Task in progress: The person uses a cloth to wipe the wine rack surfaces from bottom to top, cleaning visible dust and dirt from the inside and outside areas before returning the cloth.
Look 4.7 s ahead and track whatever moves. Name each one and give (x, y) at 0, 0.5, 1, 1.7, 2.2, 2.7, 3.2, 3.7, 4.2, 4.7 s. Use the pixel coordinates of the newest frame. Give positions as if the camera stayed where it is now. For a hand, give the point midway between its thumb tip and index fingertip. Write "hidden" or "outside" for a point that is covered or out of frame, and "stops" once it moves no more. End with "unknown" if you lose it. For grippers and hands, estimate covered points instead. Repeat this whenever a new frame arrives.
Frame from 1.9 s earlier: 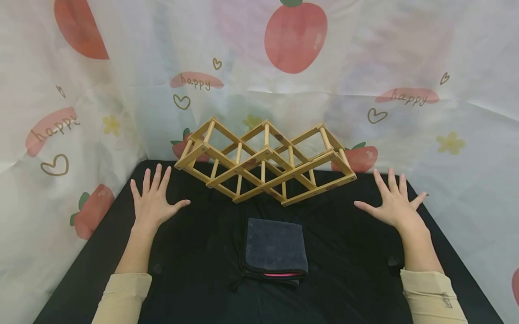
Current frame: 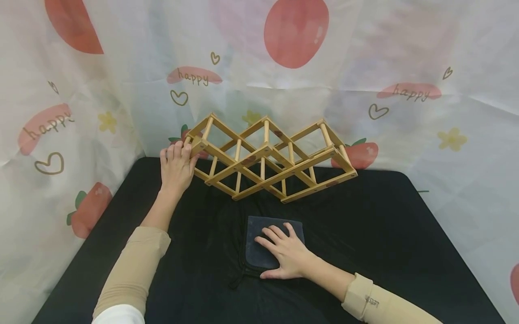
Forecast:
folded dark blue-gray cloth: (276, 246) (275, 242) (277, 241) (284, 236) (304, 225) (331, 201) (343, 191) (342, 190) stops
right hand: (267, 255) (269, 255) (271, 254) (280, 246) (299, 229) (325, 209) (338, 196) (336, 192) (334, 193) (331, 191)

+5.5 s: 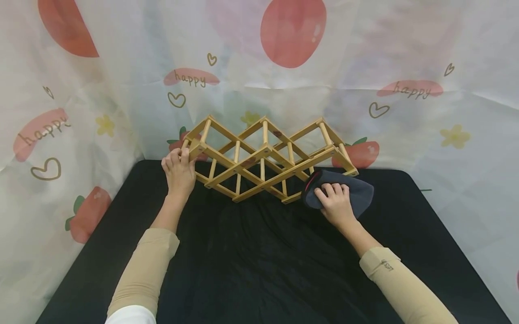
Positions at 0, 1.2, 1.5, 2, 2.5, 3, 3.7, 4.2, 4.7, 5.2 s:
folded dark blue-gray cloth: (338, 192) (351, 189) (356, 187) (355, 183) (358, 184) (338, 199) (360, 192) (333, 199) (348, 195) (346, 196)
right hand: (329, 193) (342, 190) (348, 184) (348, 179) (352, 174) (329, 195) (351, 187) (325, 198) (339, 190) (337, 190)

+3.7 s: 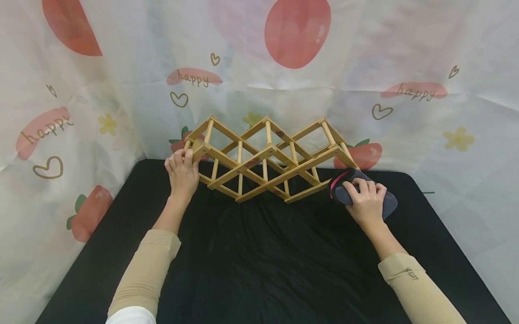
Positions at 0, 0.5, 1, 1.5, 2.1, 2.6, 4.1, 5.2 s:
folded dark blue-gray cloth: (363, 193) (336, 200) (351, 197) (349, 197) (305, 201) (293, 201) (290, 202) (304, 207)
right hand: (354, 188) (328, 199) (342, 191) (340, 191) (297, 200) (286, 200) (285, 200) (297, 206)

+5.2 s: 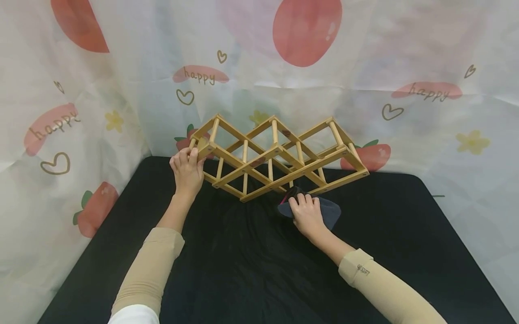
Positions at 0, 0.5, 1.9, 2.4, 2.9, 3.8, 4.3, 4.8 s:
folded dark blue-gray cloth: (309, 208) (301, 205) (301, 203) (311, 211) (300, 206) (299, 204) (302, 206) (295, 204)
right hand: (303, 207) (295, 202) (297, 197) (304, 207) (295, 202) (294, 200) (295, 201) (290, 197)

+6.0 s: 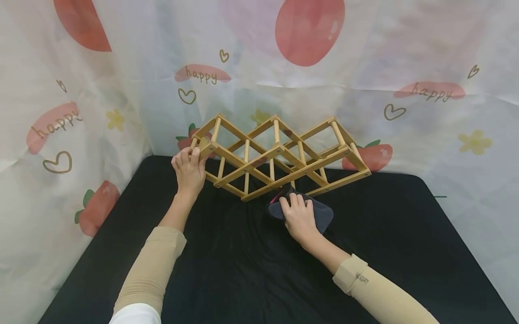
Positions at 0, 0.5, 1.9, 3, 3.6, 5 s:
folded dark blue-gray cloth: (301, 211) (295, 198) (273, 166) (273, 166) (267, 172) (281, 167)
right hand: (294, 205) (287, 192) (259, 164) (260, 164) (253, 172) (266, 165)

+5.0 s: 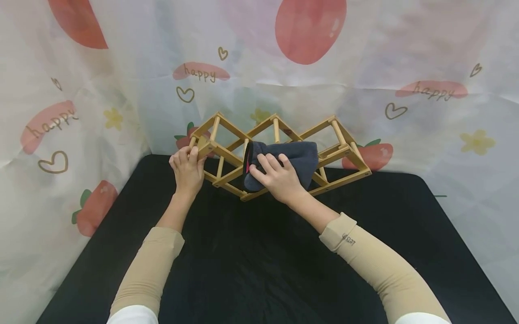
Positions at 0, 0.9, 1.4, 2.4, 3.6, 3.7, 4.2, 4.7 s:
folded dark blue-gray cloth: (281, 167) (274, 166) (262, 182) (274, 174) (262, 177) (262, 177) (276, 168) (311, 142)
right hand: (265, 165) (260, 164) (250, 184) (260, 170) (248, 174) (249, 174) (262, 163) (293, 136)

